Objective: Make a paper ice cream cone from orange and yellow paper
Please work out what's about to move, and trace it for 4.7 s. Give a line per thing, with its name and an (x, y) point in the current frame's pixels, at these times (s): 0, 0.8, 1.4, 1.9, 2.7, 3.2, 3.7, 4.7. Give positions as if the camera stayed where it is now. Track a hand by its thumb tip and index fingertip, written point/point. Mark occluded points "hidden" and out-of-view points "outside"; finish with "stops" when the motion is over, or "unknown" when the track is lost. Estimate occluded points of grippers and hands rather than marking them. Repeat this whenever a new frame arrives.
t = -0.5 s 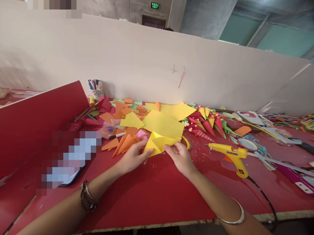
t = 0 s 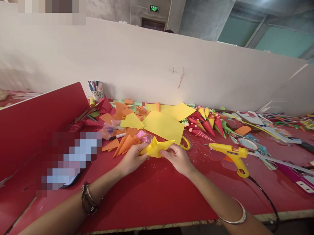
folded yellow paper triangle: (156, 148) (156, 147) (155, 150) (157, 152) (154, 154) (153, 150) (154, 168) (152, 169)
left hand: (154, 155)/(153, 157) (158, 153)/(161, 156) (159, 153)/(159, 161) (161, 156)/(162, 166) (160, 155)/(157, 166) (161, 158)/(156, 165) (159, 156)/(150, 167) (154, 150)/(148, 162)
right hand: (161, 151)/(159, 149) (161, 151)/(162, 152) (160, 154)/(164, 151) (160, 151)/(165, 159) (159, 153)/(163, 165) (161, 151)/(164, 163) (157, 159)/(166, 167) (158, 162)/(161, 165)

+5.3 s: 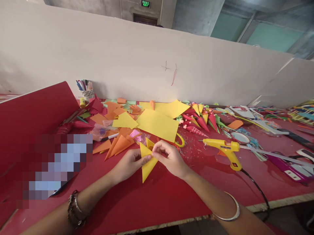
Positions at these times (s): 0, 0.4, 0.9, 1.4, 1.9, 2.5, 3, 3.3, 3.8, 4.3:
folded yellow paper triangle: (147, 162) (143, 157) (148, 154) (146, 154) (146, 153) (150, 162) (152, 160) (151, 156) (145, 172) (150, 153)
left hand: (153, 157)/(151, 163) (147, 149)/(147, 157) (149, 156)/(155, 165) (154, 160)/(150, 170) (152, 158)/(149, 167) (149, 157)/(144, 165) (149, 156)/(146, 165) (148, 154)/(146, 163) (151, 156)/(144, 168) (151, 155)/(152, 165)
right hand: (153, 153)/(154, 153) (151, 163)/(148, 157) (154, 151)/(154, 153) (154, 152)/(152, 152) (153, 152)/(151, 156) (152, 156)/(151, 161) (154, 151)/(160, 164) (152, 153)/(157, 167) (147, 166)/(157, 175) (153, 153)/(158, 166)

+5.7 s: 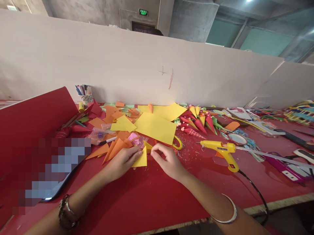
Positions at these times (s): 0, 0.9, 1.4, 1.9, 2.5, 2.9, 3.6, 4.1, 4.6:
folded yellow paper triangle: (141, 159) (139, 160) (138, 170) stops
folded yellow paper with pointed flaps: (148, 147) (151, 164) (151, 161) (150, 152) stops
large yellow paper sheet: (156, 127) (156, 127) (156, 127) (155, 121) (160, 91) (158, 112) (160, 114) stops
left hand: (143, 154)/(138, 162) (140, 151)/(140, 157) (143, 158)/(139, 165) (143, 160)/(139, 165) (142, 168)/(141, 163) (126, 148)/(124, 153) (130, 150)/(126, 157) (124, 144)/(121, 154) (124, 142)/(121, 152)
right hand: (152, 153)/(153, 157) (153, 158)/(151, 160) (154, 152)/(151, 154) (150, 138)/(151, 134) (167, 106)/(167, 96) (157, 117)/(154, 111) (156, 147)/(152, 141) stops

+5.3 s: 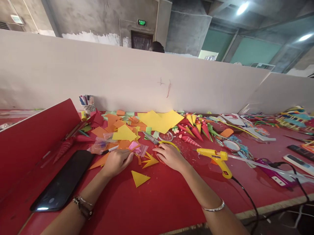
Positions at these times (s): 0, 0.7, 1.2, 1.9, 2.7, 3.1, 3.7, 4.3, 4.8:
yellow-handled scissors: (162, 143) (162, 143) (162, 143) (162, 143) (162, 143) (162, 143) (162, 143) (162, 143) (163, 136)
small clear plastic bag: (100, 145) (100, 145) (107, 142) (111, 148) (108, 145) stops
left hand: (132, 154)/(127, 163) (127, 151)/(125, 159) (105, 143)/(113, 146) (107, 152)/(111, 147) (122, 159)/(124, 147) (117, 155)/(119, 150) (118, 154)/(120, 146) (122, 156)/(124, 152) (124, 157)/(126, 155)
right hand: (158, 153)/(153, 151) (159, 153)/(154, 151) (159, 153)/(154, 150) (160, 154)/(154, 151) (162, 155)/(161, 146) (166, 153)/(161, 149) (158, 139)/(157, 140) (153, 138)/(154, 137) (155, 122)/(156, 120)

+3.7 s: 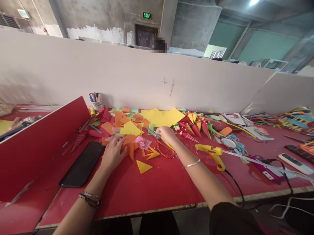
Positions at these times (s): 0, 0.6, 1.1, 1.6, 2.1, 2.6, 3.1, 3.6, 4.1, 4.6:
folded yellow paper triangle: (143, 167) (143, 167) (143, 167) (143, 167) (145, 167) (154, 169) (155, 171) (159, 167) (159, 170) (159, 175)
thin wooden stick: hidden hidden (161, 125) (168, 103) (173, 166) (170, 180) (167, 181) (174, 169) (160, 177) (163, 181)
yellow-handled scissors: (162, 139) (162, 139) (165, 132) (169, 136) stops
left hand: (126, 146)/(127, 138) (129, 147)/(130, 144) (131, 148)/(133, 147) (132, 149)/(134, 147) (144, 168)/(146, 161) (151, 166)/(158, 161) (154, 172)/(157, 168) (153, 170)/(154, 170) (160, 177)/(154, 174) (163, 178)/(157, 175)
right hand: (160, 135)/(160, 135) (156, 134)/(157, 132) (158, 119)/(159, 117) (170, 100)/(169, 100) (191, 162)/(193, 164) (182, 175)/(179, 176) (178, 178)/(175, 181) (182, 175)/(177, 172) (173, 181)/(166, 172) (166, 185)/(163, 171)

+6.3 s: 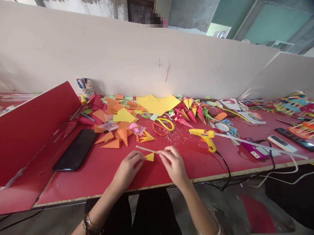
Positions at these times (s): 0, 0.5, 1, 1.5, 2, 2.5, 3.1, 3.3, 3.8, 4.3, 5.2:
folded yellow paper triangle: (150, 157) (150, 157) (153, 159) (152, 157) (152, 156) (152, 154) (153, 156) (154, 156) (154, 156) (154, 156) (151, 163)
thin wooden stick: (153, 151) (167, 150) (161, 152) (162, 158) (162, 161) (161, 158) (163, 159) (164, 159) (163, 160) (164, 158) (161, 166)
left hand: (143, 161)/(147, 161) (146, 163)/(150, 164) (147, 163)/(151, 163) (147, 162)/(151, 160) (148, 164)/(151, 162) (147, 164)/(151, 162) (149, 162)/(150, 160) (149, 162)/(151, 160) (150, 162)/(151, 160) (149, 163)/(150, 161) (147, 167)/(150, 167)
right hand: (163, 155)/(157, 152) (162, 151)/(160, 153) (161, 155)/(162, 160) (157, 160)/(153, 159) (156, 163)/(153, 164) (156, 161)/(151, 161) (157, 161)/(154, 163) (157, 161)/(155, 164) (157, 161)/(155, 162) (158, 160)/(154, 162) (155, 168)/(152, 170)

